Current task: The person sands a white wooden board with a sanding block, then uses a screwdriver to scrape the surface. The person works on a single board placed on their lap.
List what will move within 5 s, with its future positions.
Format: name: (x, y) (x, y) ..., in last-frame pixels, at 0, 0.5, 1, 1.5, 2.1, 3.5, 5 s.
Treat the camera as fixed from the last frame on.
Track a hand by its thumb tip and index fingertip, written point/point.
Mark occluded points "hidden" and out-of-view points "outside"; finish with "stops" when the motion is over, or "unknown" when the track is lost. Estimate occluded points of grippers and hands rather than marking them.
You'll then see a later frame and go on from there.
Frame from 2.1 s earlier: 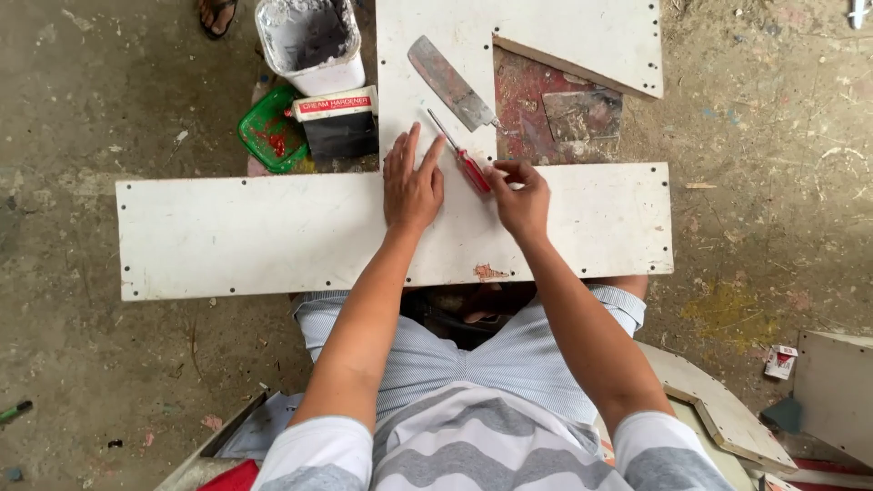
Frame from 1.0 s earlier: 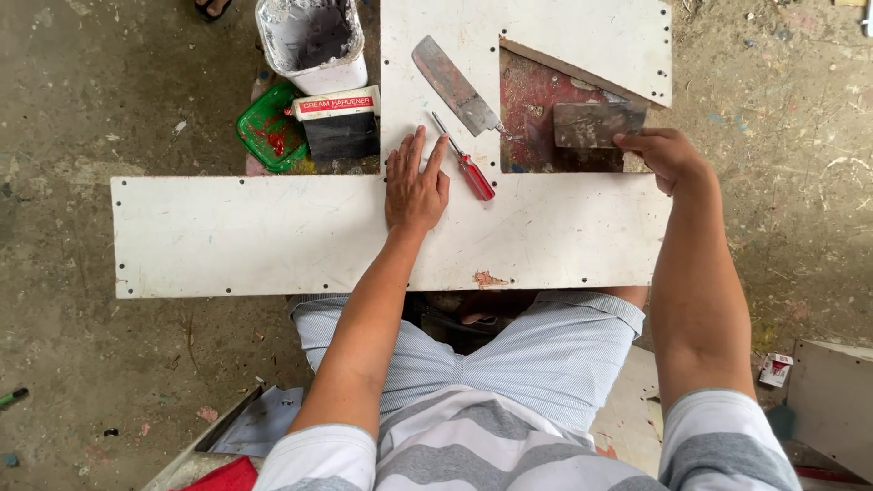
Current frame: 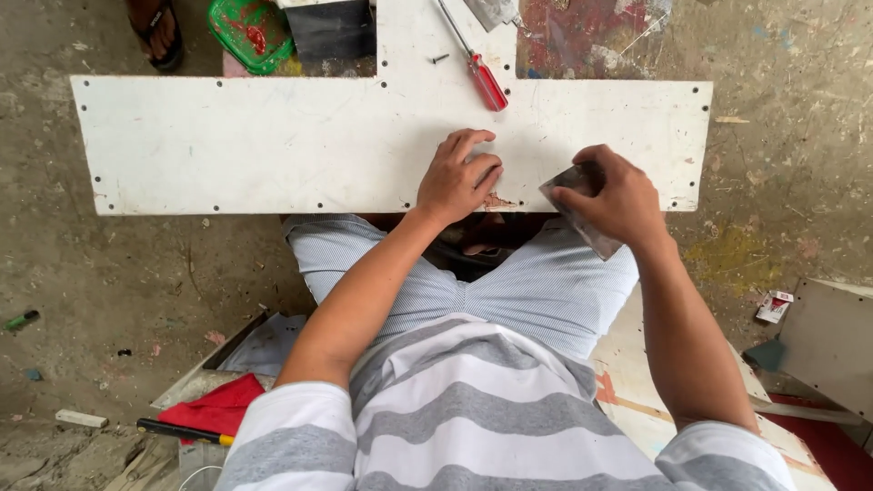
rectangular metal scraper plate: (584, 209) (577, 191) (582, 194) (576, 202) (566, 198) (567, 227) (546, 245)
right hand: (554, 194)/(575, 162) (535, 199)/(531, 174) (538, 199)/(539, 192) (530, 201)/(543, 194) (533, 205)/(540, 195) (549, 210)/(547, 162) (535, 217)/(540, 214)

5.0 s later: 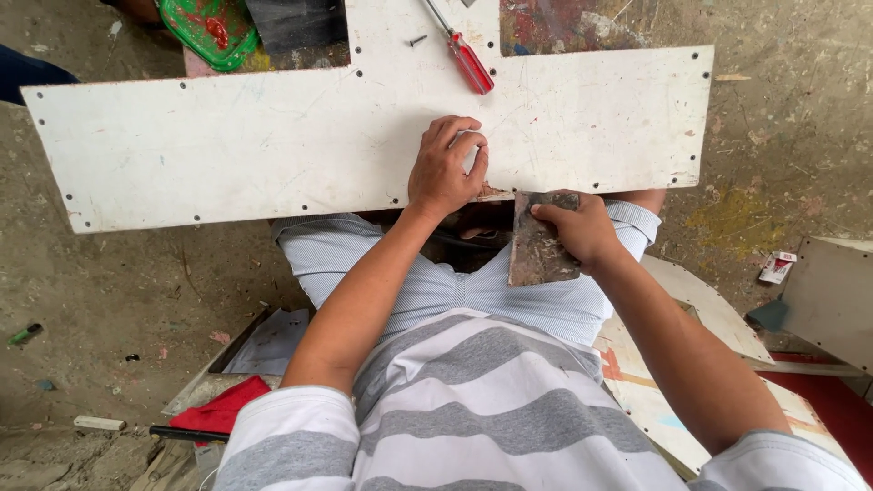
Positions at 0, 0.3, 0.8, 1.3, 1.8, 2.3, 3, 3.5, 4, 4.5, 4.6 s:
rectangular metal scraper plate: (546, 237) (542, 239) (537, 239) (546, 223) (571, 215) (567, 221) (568, 195) (569, 218) (570, 188) (578, 177) (570, 167)
left hand: (482, 149)/(481, 150) (479, 146)/(479, 149) (481, 147)/(482, 149) (481, 145)/(479, 147) (526, 213)/(531, 221) (524, 205)/(527, 220) (522, 207)/(526, 221) (523, 208)/(522, 222) (522, 203)/(527, 218) (459, 158)/(465, 159) (430, 128)/(434, 128)
right hand: (533, 207)/(539, 202) (528, 211)/(535, 208) (526, 211)/(529, 214) (548, 204)/(554, 198) (578, 205)/(592, 206) (542, 214)/(553, 211) (540, 206)/(558, 192) (536, 219)/(526, 227) (538, 200)/(541, 208) stops

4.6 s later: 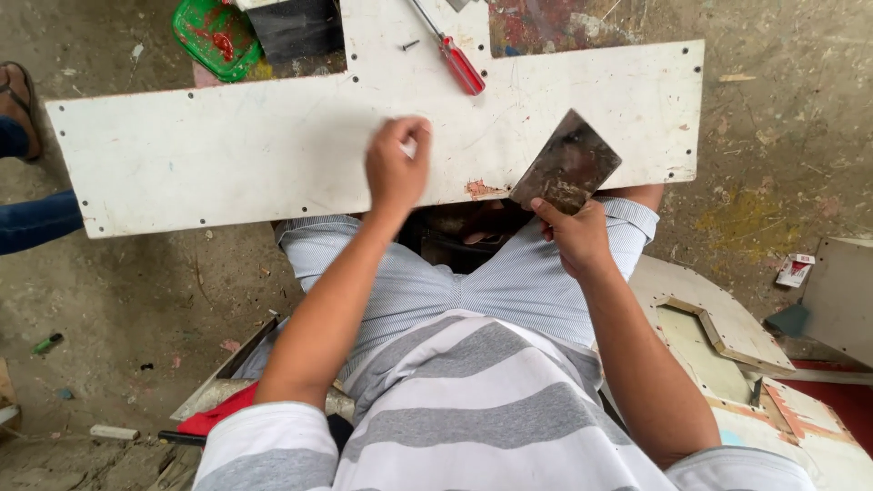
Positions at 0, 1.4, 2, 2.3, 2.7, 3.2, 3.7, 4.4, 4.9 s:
rectangular metal scraper plate: (566, 165) (496, 144) (474, 148) (462, 154) (645, 138) (593, 161) (585, 192) (665, 174) (542, 223)
left hand: (426, 129)/(429, 129) (406, 97)/(403, 87) (403, 101)/(399, 90) (403, 102)/(401, 91) (484, 170)/(488, 154) (511, 190)/(511, 182) (512, 198)/(512, 191) (509, 184)/(511, 181) (515, 183)/(521, 199)
right hand: (532, 200)/(539, 205) (509, 175)/(506, 166) (498, 171)/(502, 173) (495, 172)/(498, 173) (646, 162)/(635, 166) (610, 133)/(587, 143) (598, 165)/(587, 165) (697, 133)/(690, 138) (540, 197)/(540, 192)

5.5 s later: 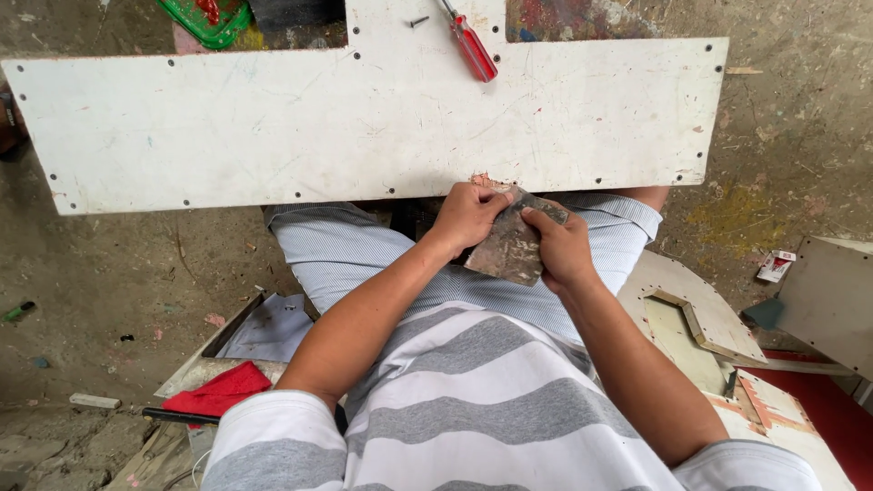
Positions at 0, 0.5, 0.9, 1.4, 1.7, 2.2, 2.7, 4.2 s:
rectangular metal scraper plate: (516, 237) (496, 232) (494, 228) (484, 222) (480, 214) (658, 214) (570, 230) (572, 198)
left hand: (516, 197)/(515, 206) (510, 193)/(504, 195) (511, 187)/(504, 192) (509, 187)/(492, 195) (512, 187)/(493, 189) (518, 191)/(522, 170) (526, 201)/(529, 220) (529, 184)/(533, 199)
right hand: (522, 211)/(521, 206) (512, 209)/(509, 207) (520, 190)/(515, 203) (517, 190)/(507, 203) (518, 188)/(504, 204) (709, 198)/(681, 206) (595, 213)/(597, 217) (584, 172)/(587, 176)

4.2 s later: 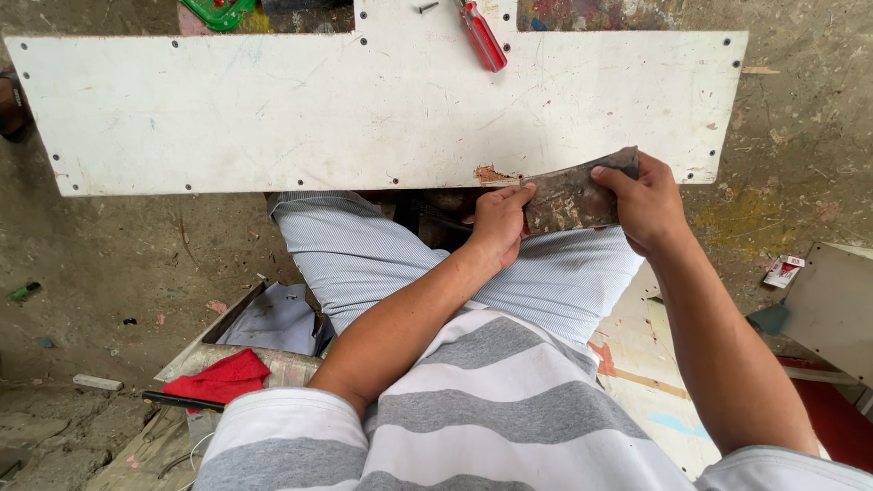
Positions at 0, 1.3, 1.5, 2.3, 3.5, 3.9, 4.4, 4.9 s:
rectangular metal scraper plate: (580, 195) (588, 196) (593, 190) (579, 158) (579, 139) (559, 133) (583, 159) (584, 160)
left hand: (537, 179)/(540, 195) (543, 187)/(547, 200) (531, 190)/(526, 205) (401, 82)/(381, 51) stops
right hand: (593, 168)/(596, 172) (555, 188)/(556, 204) (548, 189)/(555, 190) (538, 186)/(549, 181) (576, 158)/(597, 123) (545, 145)/(541, 99) (530, 187)/(539, 143) (529, 186)/(533, 150)

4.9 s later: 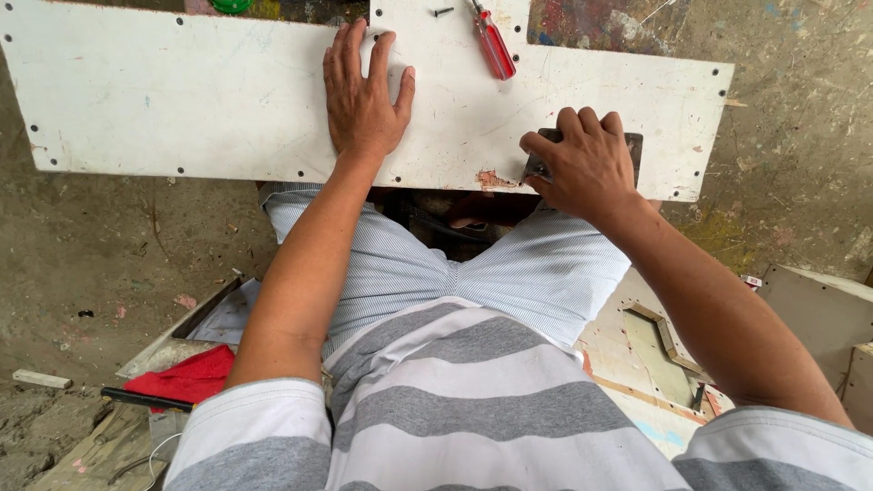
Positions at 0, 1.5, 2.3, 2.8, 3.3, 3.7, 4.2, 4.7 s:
rectangular metal scraper plate: (581, 158) (581, 154) (582, 202) (579, 178) (613, 135) (610, 138) (575, 149) (562, 126)
left hand: (408, 69)/(390, 36) (410, 62)/(392, 26) (510, 206)/(526, 164) (498, 215)/(505, 179) (500, 203)/(517, 165) (486, 164)/(488, 135) (521, 170)/(522, 170) (522, 163)/(522, 174)
right hand: (527, 181)/(533, 146) (522, 172)/(532, 138) (574, 151)/(567, 158) (590, 155)/(585, 145) (616, 147)/(602, 144) (572, 159)/(574, 161) (532, 164)/(537, 170) (529, 158)/(534, 174)

